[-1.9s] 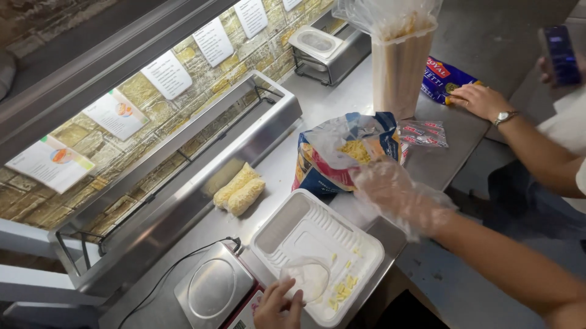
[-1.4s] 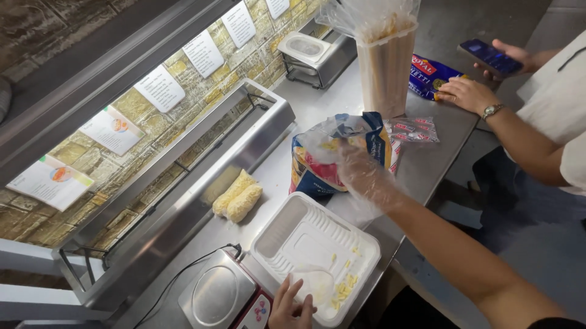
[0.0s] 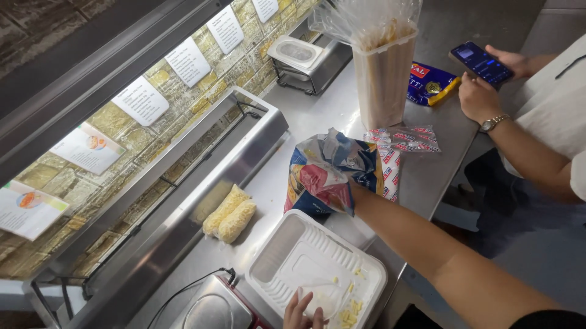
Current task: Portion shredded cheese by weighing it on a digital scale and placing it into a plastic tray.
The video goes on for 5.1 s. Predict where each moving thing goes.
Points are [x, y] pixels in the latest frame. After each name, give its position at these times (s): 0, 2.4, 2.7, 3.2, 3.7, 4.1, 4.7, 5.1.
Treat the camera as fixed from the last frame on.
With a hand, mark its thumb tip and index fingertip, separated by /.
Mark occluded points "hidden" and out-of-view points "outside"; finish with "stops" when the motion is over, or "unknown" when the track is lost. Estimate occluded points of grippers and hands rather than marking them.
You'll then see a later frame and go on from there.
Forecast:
small clear plastic portion bag: [320, 297] [312, 278] [317, 262] [310, 258] [305, 269] [304, 270] [303, 278] [308, 251]
handful of yellow shreds: hidden [344, 154] [348, 155] [327, 223] [311, 250] [304, 263] [303, 269] hidden
left hand: [318, 308]/[312, 296] [310, 289]/[294, 263] [316, 269]/[298, 242] [323, 268]/[295, 240] [316, 276]/[284, 249] [312, 276]/[281, 249] [304, 279]/[278, 255] [318, 282]/[269, 247]
right hand: [312, 167]/[299, 167] [358, 142]/[334, 138] [353, 148]/[338, 148] [316, 211]/[317, 213] [301, 230]/[299, 235] [286, 236]/[283, 242] [302, 276]/[298, 267] [300, 247]/[310, 242]

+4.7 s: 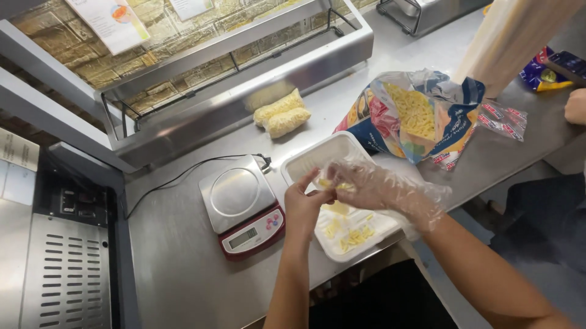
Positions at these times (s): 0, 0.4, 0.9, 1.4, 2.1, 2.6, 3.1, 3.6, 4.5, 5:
small clear plastic portion bag: [332, 194] [340, 179] [341, 181] [344, 175] [332, 173] [344, 182] [337, 185] [349, 194] [345, 198] [342, 200]
left hand: [336, 192]/[317, 166] [348, 200]/[313, 155] [361, 192]/[344, 175] [359, 192]/[348, 181] [335, 170]/[328, 159] [324, 182]/[335, 165] [326, 186]/[332, 165] [338, 195]/[340, 174] [338, 206]/[334, 179] [337, 209]/[332, 183]
right hand: [333, 191]/[330, 184] [335, 172]/[345, 172] [339, 170]/[352, 169] [334, 166]/[340, 164] [338, 173]/[349, 177] [355, 177]/[349, 160] [365, 109]/[367, 120] [380, 99]/[363, 103] [394, 102]/[393, 98] [424, 97]/[401, 82]

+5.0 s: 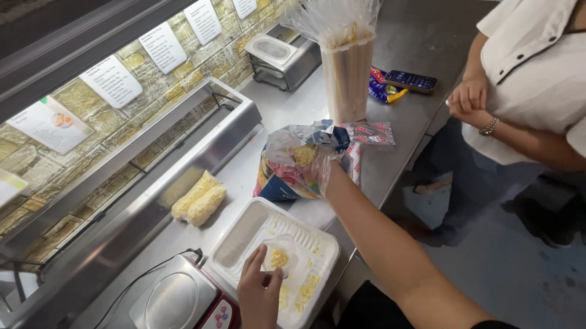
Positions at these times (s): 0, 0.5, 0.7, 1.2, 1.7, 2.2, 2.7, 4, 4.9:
small clear plastic portion bag: [280, 259] [277, 254] [277, 250] [268, 247] [266, 244] [264, 248] [264, 242] [270, 242] [273, 247]
handful of yellow shreds: [305, 155] [313, 154] [309, 164] [271, 227] [266, 237] hidden hidden hidden hidden
left hand: [279, 270]/[266, 247] [278, 261]/[259, 242] [279, 254]/[259, 237] [277, 255]/[250, 232] [273, 255]/[249, 234] [266, 260]/[243, 236] [255, 257]/[246, 237] [268, 252]/[249, 234] [277, 255]/[252, 235]
right hand: [314, 138]/[293, 133] [317, 132]/[296, 135] [308, 149]/[292, 154] [267, 200]/[259, 205] [254, 207]/[250, 213] [255, 223]/[245, 218] [266, 218]/[265, 218] [348, 170]/[344, 173] [351, 177]/[349, 180]

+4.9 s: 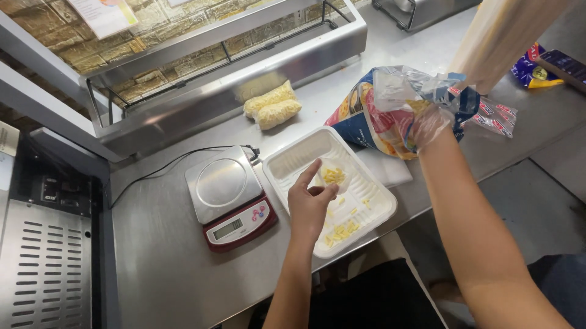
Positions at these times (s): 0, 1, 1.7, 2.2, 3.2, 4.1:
small clear plastic portion bag: [333, 178] [346, 177] [334, 182] [326, 183] stops
handful of yellow shreds: [419, 110] [396, 144] [338, 170] [349, 155] [428, 139] hidden
left hand: [335, 187]/[317, 158] [348, 190]/[329, 159] [335, 192]/[317, 164] [323, 190]/[307, 167] stops
right hand: [442, 150]/[437, 152] [403, 122]/[396, 122] [341, 137]/[335, 148] [348, 129]/[346, 137] [432, 115]/[442, 120] [431, 115]/[430, 94]

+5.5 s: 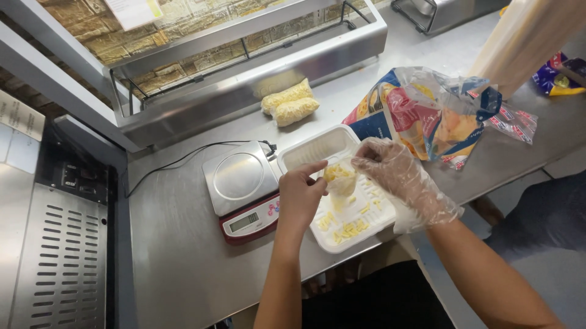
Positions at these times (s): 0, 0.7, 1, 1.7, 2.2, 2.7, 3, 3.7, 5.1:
small clear plastic portion bag: [340, 179] [334, 174] [335, 177] [348, 178] [349, 181] [352, 185] [351, 183] [357, 187] [349, 172]
left hand: [323, 183]/[328, 162] [346, 187]/[313, 150] [361, 185]/[342, 168] [373, 193]/[353, 170] [371, 199]/[355, 176] [368, 202]/[355, 181] [367, 205]/[357, 183] [374, 211]/[362, 183] [373, 187]/[355, 168]
right hand: [352, 162]/[356, 163] [332, 173]/[341, 172] [329, 168]/[340, 169] [334, 157]/[338, 163] [354, 174]/[349, 163] [350, 166]/[349, 154] [347, 156]/[346, 157] [345, 167]/[341, 160] [353, 186]/[362, 167]

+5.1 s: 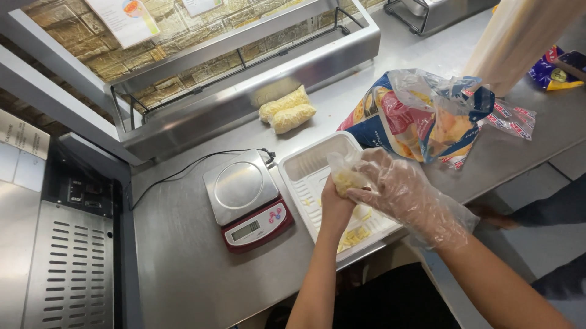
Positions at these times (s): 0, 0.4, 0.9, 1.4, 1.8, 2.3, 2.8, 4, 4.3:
small clear plastic portion bag: [346, 177] [345, 179] [350, 181] [350, 180] [347, 179] [335, 190] [245, 183] [234, 184] [234, 184]
white plastic tray: [342, 196] [342, 196] [342, 196] [342, 196] [342, 196] [342, 196] [342, 196] [347, 184] [356, 189]
left hand: [371, 191]/[352, 172] [369, 192]/[350, 172] [373, 193]/[358, 175] [373, 190]/[357, 173] [341, 160]/[358, 159] [299, 162]/[315, 159] [214, 194]/[212, 197] [321, 226]/[317, 224] [328, 223]/[324, 227]
right hand: [349, 191]/[357, 171] [358, 184]/[358, 177] [351, 172]/[369, 175] [348, 158]/[369, 169] [373, 169]/[376, 173] [352, 195]/[350, 182] [263, 172]/[270, 149] [339, 161]/[333, 149] [309, 173]/[318, 178]

